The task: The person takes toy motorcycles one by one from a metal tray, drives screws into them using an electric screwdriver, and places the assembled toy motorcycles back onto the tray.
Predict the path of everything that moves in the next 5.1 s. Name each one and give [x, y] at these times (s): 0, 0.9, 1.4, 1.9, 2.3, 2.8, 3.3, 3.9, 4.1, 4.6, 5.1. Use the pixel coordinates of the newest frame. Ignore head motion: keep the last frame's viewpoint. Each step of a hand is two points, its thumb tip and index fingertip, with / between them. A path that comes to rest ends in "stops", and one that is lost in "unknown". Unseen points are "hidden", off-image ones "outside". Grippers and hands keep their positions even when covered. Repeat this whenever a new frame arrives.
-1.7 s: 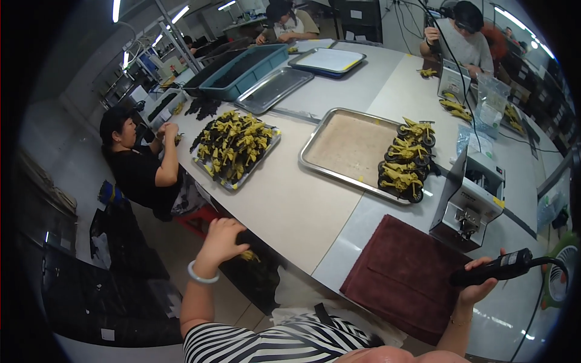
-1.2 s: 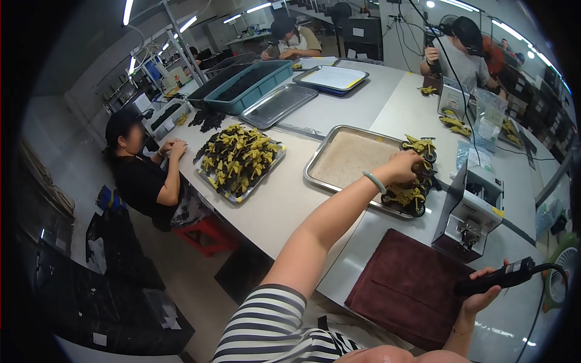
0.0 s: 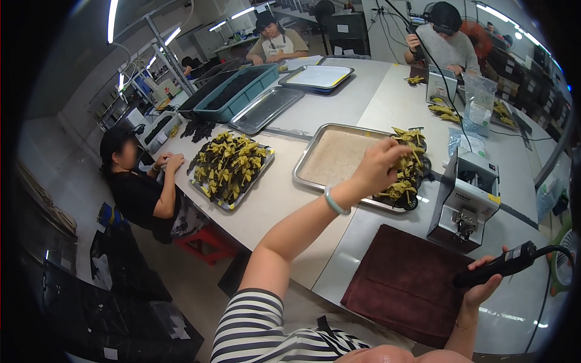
black electric screwdriver: [497, 267] [494, 266] [497, 261] [510, 200] [509, 201] [506, 210] [496, 222] hidden hidden hidden [508, 206]
yellow toy motorcycle: [401, 163] [415, 272] [419, 271] [418, 275] [420, 277] [419, 281] [390, 279] [390, 279] [390, 279] [390, 279] [418, 279]
left hand: [393, 172]/[410, 155] [406, 279]/[411, 272] [406, 280]/[412, 273] [403, 283]/[409, 276] [406, 286]/[412, 279] [409, 287]/[411, 283] [457, 217]/[494, 224] [417, 238]/[445, 214] [414, 236]/[438, 211] [394, 200]/[413, 179] [417, 276]/[420, 270]
right hand: [502, 277]/[505, 244] [493, 273]/[503, 244] [495, 269]/[507, 239] [512, 212]/[512, 184] [504, 204]/[513, 183] [506, 218]/[516, 185] [511, 216]/[513, 192] [486, 216]/[478, 183] [486, 211]/[477, 177] [476, 198]/[470, 164] [509, 208]/[511, 181]

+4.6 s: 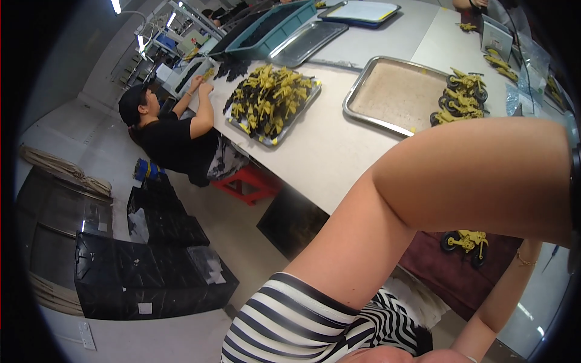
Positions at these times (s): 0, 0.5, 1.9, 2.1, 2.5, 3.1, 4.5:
black electric screwdriver: hidden [572, 199] hidden hidden [549, 273] [528, 286] [519, 279]
yellow toy motorcycle: [466, 244] [473, 247] [474, 259] stops
left hand: [500, 146]/[517, 127] [478, 245]/[482, 238] [458, 257]/[471, 250] [457, 256]/[471, 248] [458, 254]/[472, 247] stops

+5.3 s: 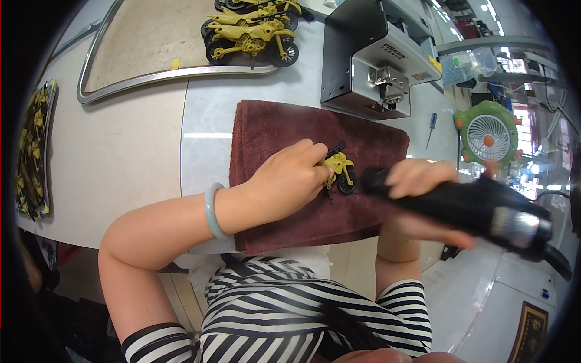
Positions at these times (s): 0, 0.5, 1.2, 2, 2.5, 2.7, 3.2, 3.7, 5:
black electric screwdriver: [456, 207] [478, 110] [406, 232] [494, 118] [464, 152] [440, 153] [411, 140] [492, 203] [444, 151]
yellow toy motorcycle: [251, 42] [251, 42] [251, 42] [251, 42] [251, 42] [251, 42] [251, 42] [251, 42] [258, 26]
left hand: [318, 184]/[325, 174] [317, 174]/[327, 168] [316, 176]/[331, 170] [318, 183]/[328, 174] [313, 196]/[326, 172] [313, 197]/[324, 172] [316, 203]/[321, 183] [316, 194]/[319, 181] [240, 48]/[250, 24]
right hand: [473, 257]/[477, 165] [513, 157]/[499, 83] [429, 267]/[417, 181] [521, 156]/[517, 94] [497, 212]/[490, 102] [469, 222]/[452, 85] [421, 191]/[386, 82] [500, 247]/[490, 162] [458, 169]/[445, 125]

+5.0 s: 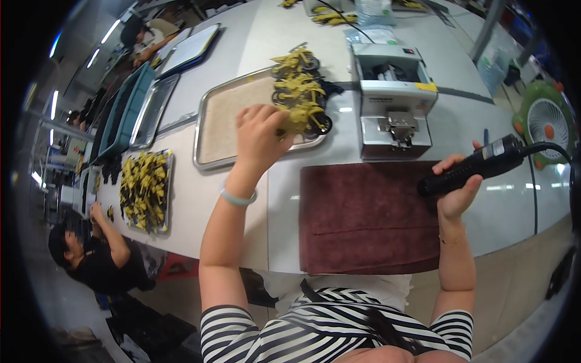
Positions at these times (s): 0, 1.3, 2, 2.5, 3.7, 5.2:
black electric screwdriver: [472, 167] [440, 165] [419, 156] [451, 97] [472, 176] [423, 196]
yellow toy motorcycle: [295, 118] [373, 204] stops
left hand: [291, 135]/[289, 118] [363, 216]/[371, 201] stops
right hand: [483, 180]/[472, 140] [441, 199]/[433, 120] [412, 188]/[408, 129] [466, 108]/[453, 57] [473, 209]/[468, 122] [436, 244]/[432, 146]

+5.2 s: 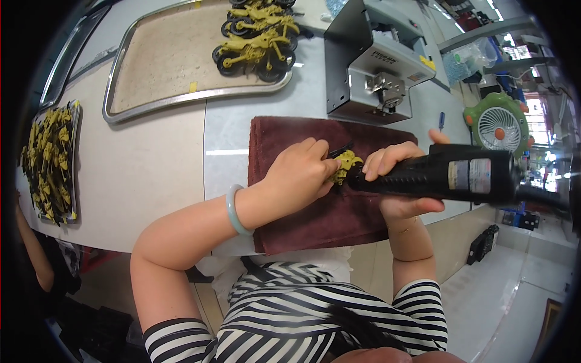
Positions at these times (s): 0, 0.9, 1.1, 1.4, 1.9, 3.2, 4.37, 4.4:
black electric screwdriver: [436, 175] [415, 205] [408, 207] [403, 206] [484, 106] [400, 131] [447, 152] [447, 153]
yellow toy motorcycle: [340, 168] [339, 168] [340, 169] [340, 169] [338, 170] [328, 172] hidden hidden
left hand: [326, 181]/[336, 167] [328, 173]/[337, 165] [326, 177]/[336, 167] [326, 176]/[337, 167] [328, 175]/[336, 166] [332, 202]/[333, 185] [167, 152]/[169, 135] [182, 127]/[184, 109]
right hand: [454, 227]/[444, 125] [416, 252]/[397, 154] [415, 263]/[414, 138] [379, 237]/[399, 160] [513, 142]/[498, 75] [404, 178]/[366, 88] [461, 172]/[441, 120] [460, 173]/[441, 121]

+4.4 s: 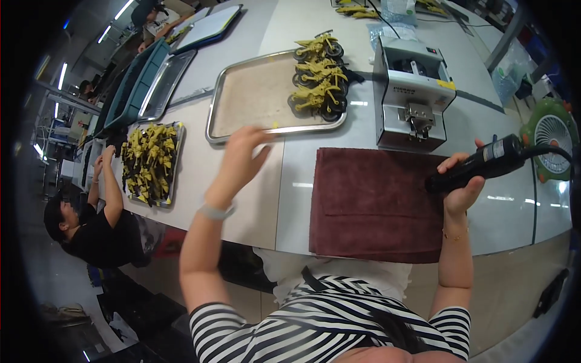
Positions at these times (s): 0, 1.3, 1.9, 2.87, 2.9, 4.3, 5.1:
black electric screwdriver: [476, 165] [472, 147] [470, 92] [448, 166] [447, 164] [471, 206] [473, 178]
yellow toy motorcycle: [318, 97] [386, 194] [391, 196] stops
left hand: [265, 151]/[266, 139] [375, 204]/[377, 188] [379, 209]/[389, 194] stops
right hand: [484, 181]/[472, 136] [480, 158]/[479, 119] [489, 107]/[468, 60] [459, 198]/[442, 130] [464, 196]/[446, 126] [481, 251]/[478, 174] [501, 224]/[486, 119]

